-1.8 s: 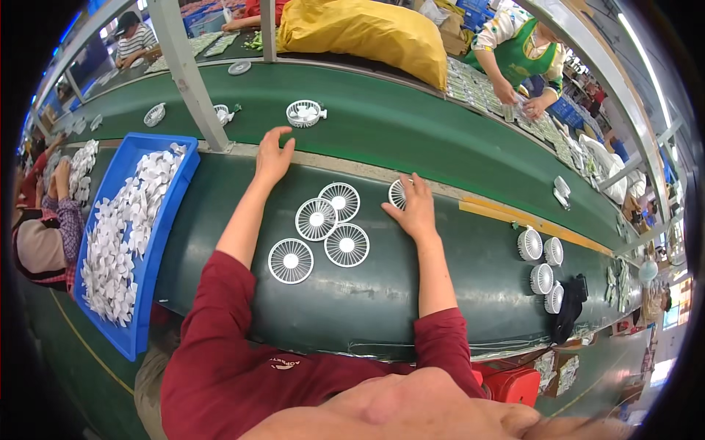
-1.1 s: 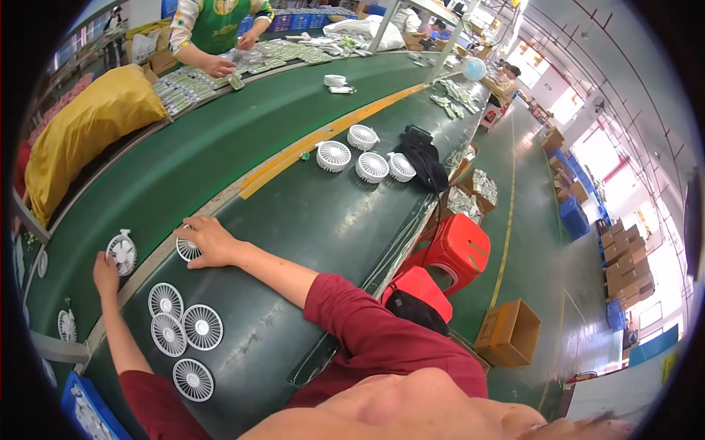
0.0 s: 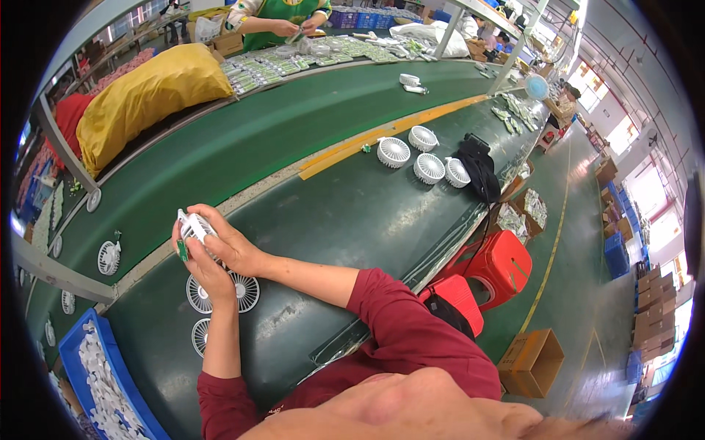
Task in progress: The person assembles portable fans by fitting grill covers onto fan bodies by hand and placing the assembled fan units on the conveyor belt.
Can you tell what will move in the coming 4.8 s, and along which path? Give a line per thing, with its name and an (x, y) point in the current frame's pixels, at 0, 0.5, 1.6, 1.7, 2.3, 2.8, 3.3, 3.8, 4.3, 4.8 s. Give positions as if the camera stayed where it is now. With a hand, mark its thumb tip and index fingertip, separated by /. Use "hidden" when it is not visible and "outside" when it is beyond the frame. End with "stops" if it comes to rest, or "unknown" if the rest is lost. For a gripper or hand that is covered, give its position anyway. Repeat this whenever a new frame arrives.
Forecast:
white round grill cover: (202, 230) (299, 158) (445, 147) stops
white round grill cover: (202, 293) (202, 293) (202, 293) (202, 293) (202, 293) (201, 273) (191, 239) (186, 245) (189, 246) (329, 134)
white fan body with blades: (194, 231) (295, 158) (443, 148) stops
white fan body with blades: (109, 257) (109, 257) (131, 237) (131, 237) (142, 236) (157, 245) (187, 245) (179, 248) (182, 251) (326, 136)
left hand: (186, 241)/(182, 219) (228, 225)/(217, 206) (131, 241)/(121, 227) (131, 242)/(120, 227) (147, 249)/(141, 240) (150, 249)/(155, 236) (171, 239)/(193, 223) (176, 247)/(172, 231) (173, 245)/(177, 236) (203, 233)/(202, 225)
right hand: (204, 243)/(192, 207) (294, 160)/(303, 138) (231, 270)/(206, 248) (228, 275)/(202, 253) (216, 274)/(207, 260) (201, 261)/(204, 252) (197, 260)/(195, 238) (188, 242)/(181, 217) (190, 256)/(181, 228) (319, 143)/(332, 122)

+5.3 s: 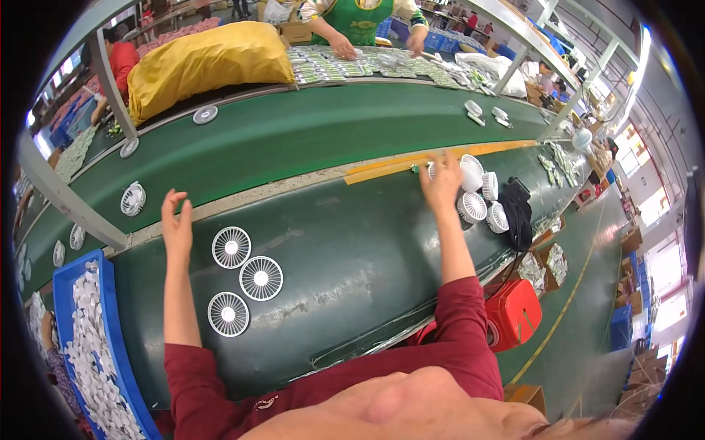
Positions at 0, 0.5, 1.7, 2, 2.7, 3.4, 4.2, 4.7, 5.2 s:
white round grill cover: (231, 246) (226, 251) (251, 194) (242, 211) (241, 204) (381, 156) hidden hidden hidden
white round grill cover: (205, 114) (205, 114) (205, 114) (205, 114) (205, 114) (205, 114) (205, 114) (258, 100) (212, 118)
white fan body with blades: (132, 199) (139, 197) (243, 198) (237, 211) (248, 201) (385, 156) hidden hidden hidden
left hand: (186, 203)/(183, 194) (133, 203)/(126, 196) (220, 186)/(240, 180) (216, 189)/(237, 181) (224, 200)/(228, 183) (272, 209)/(263, 186) (215, 234)/(213, 226) (216, 234)/(213, 230) (218, 237)/(216, 232)
right hand: (422, 172)/(431, 157) (244, 281)/(223, 255) (263, 192)/(262, 162) (241, 220)/(238, 177) (245, 206)/(241, 172) (364, 171)/(386, 144) (319, 120)/(322, 106) (277, 105)/(281, 100) (212, 121)/(209, 121)

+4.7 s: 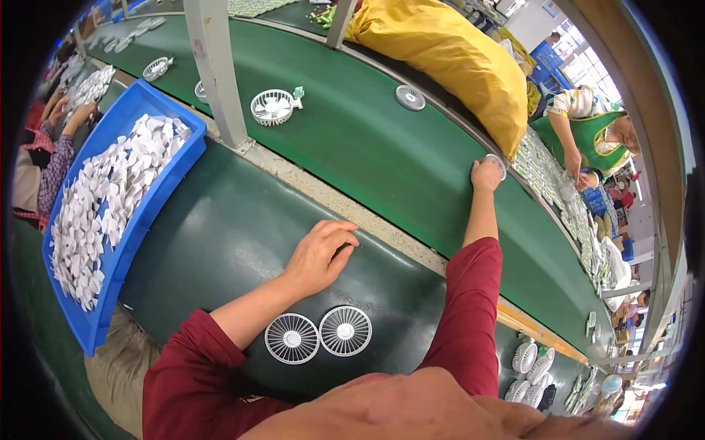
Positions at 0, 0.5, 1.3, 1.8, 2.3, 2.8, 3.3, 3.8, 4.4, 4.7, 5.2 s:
white round grill cover: (495, 167) (440, 129) (430, 298) (424, 301) (424, 301) (424, 301) (424, 301) (424, 301) (424, 301) (424, 301) (421, 287)
white round grill cover: (410, 98) (413, 101) (396, 322) (402, 335) (501, 414) (489, 429) (505, 439) (560, 362) (550, 377) hidden hidden
white fan body with blades: (272, 107) (272, 107) (272, 107) (323, 136) (429, 283) (471, 404) outside (556, 353) (546, 377) hidden hidden
white fan body with blades: (203, 91) (203, 91) (203, 91) (203, 91) (203, 91) (203, 91) (203, 91) (203, 91) (203, 91) (322, 141) (335, 151)
left hand: (350, 248)/(352, 243) (350, 252)/(352, 248) (346, 214)/(351, 203) (309, 117)/(306, 107) (371, 181)/(386, 184) (394, 219)/(421, 227) (409, 271)/(418, 244) (434, 298)/(445, 271) (409, 242)/(415, 217) (330, 141)/(333, 120) (331, 142)/(351, 132)
right hand: (477, 161)/(483, 160) (420, 117)/(417, 113) (391, 307)/(399, 291) (357, 306)/(371, 287) (421, 267)/(429, 253) (399, 296)/(445, 260) (416, 306)/(436, 250) (527, 305)/(548, 303) (550, 355)/(559, 353) (444, 314)/(462, 289) (413, 290)/(424, 273)

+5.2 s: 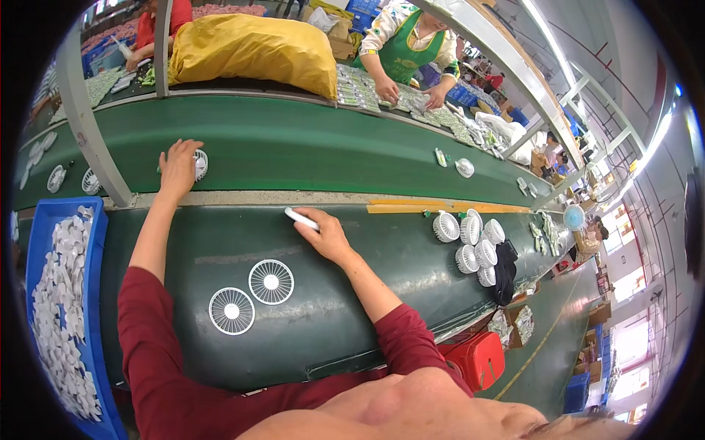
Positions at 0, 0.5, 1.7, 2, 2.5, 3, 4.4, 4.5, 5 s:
white round grill cover: (271, 282) (271, 282) (271, 282) (271, 282) (271, 282) (271, 282) (271, 282) (271, 282) (296, 279)
white round grill cover: (302, 219) (321, 215) (283, 204) (283, 203) (282, 201) (275, 202) (492, 226) (492, 225) hidden
white fan body with blades: (195, 165) (201, 170) (275, 208) (277, 200) (274, 200) (265, 200) (494, 227) (494, 227) hidden
left hand: (193, 164)/(202, 149) (197, 154)/(197, 148) (261, 185)/(282, 185) (261, 192)/(270, 181) (265, 190)/(259, 175) (252, 177)/(252, 167) (265, 217)/(269, 212) (265, 233)/(270, 225) (270, 279)/(272, 258)
right hand: (301, 226)/(302, 211) (316, 217)/(335, 187) (270, 226)/(276, 185) (274, 218)/(281, 181) (275, 212)/(283, 177) (263, 229)/(278, 175) (489, 222)/(494, 216) (485, 225)/(488, 219) (305, 299)/(295, 265)

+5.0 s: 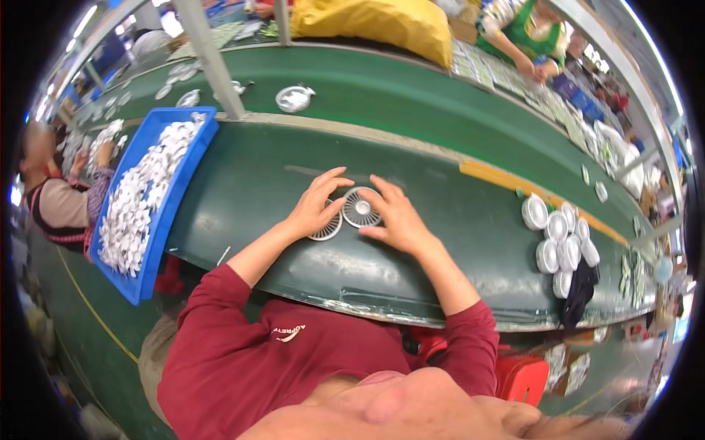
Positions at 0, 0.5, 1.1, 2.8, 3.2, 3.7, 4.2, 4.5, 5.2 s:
white round grill cover: (362, 207) (381, 195) (398, 145) (576, 237) (574, 225) stops
white round grill cover: (323, 220) (323, 220) (323, 220) (323, 220) (323, 220) (316, 218) (398, 132) (387, 145) (368, 140)
white fan body with blades: (293, 99) (304, 105) (362, 119) (573, 237) (572, 226) stops
white fan body with blades: (235, 89) (235, 89) (235, 89) (235, 89) (259, 95) (299, 106) (363, 120) (384, 141) (358, 128)
left hand: (341, 201)/(347, 183) (302, 98)/(293, 84) (353, 109)/(359, 112) (348, 124)/(351, 105) (267, 97)/(261, 89) (288, 103)/(283, 102) (352, 133)/(357, 122) (362, 132)/(381, 144) (365, 137)/(367, 123)
right hand: (368, 231)/(367, 194) (383, 197)/(392, 179) (382, 168)/(408, 129) (562, 226)/(580, 228) (423, 195)/(427, 176) (323, 222)/(329, 204) (394, 139)/(406, 137) (372, 152)/(388, 146) (369, 143)/(379, 123)

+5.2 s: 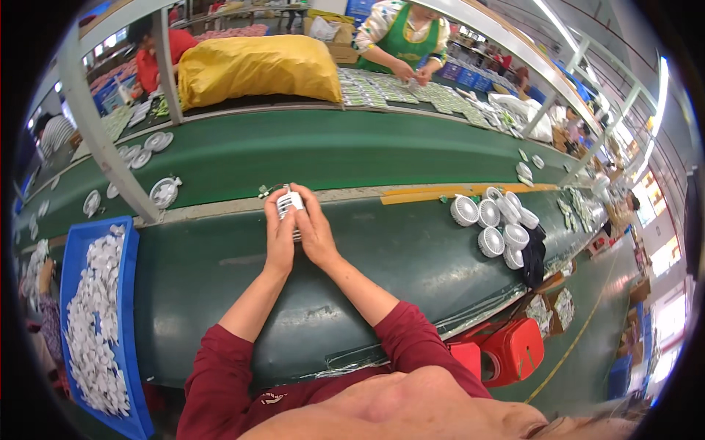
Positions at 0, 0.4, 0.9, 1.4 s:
white round grill cover: (295, 211) (288, 219) (371, 186) (516, 200)
white fan body with blades: (287, 211) (284, 220) (367, 185) (513, 201)
left hand: (289, 207)/(286, 191) (278, 202)/(271, 189) (299, 225)/(294, 209) (311, 232)/(311, 226)
right hand: (296, 213)/(297, 188) (296, 222)/(296, 191) (362, 195)/(377, 171) (507, 199)/(521, 190)

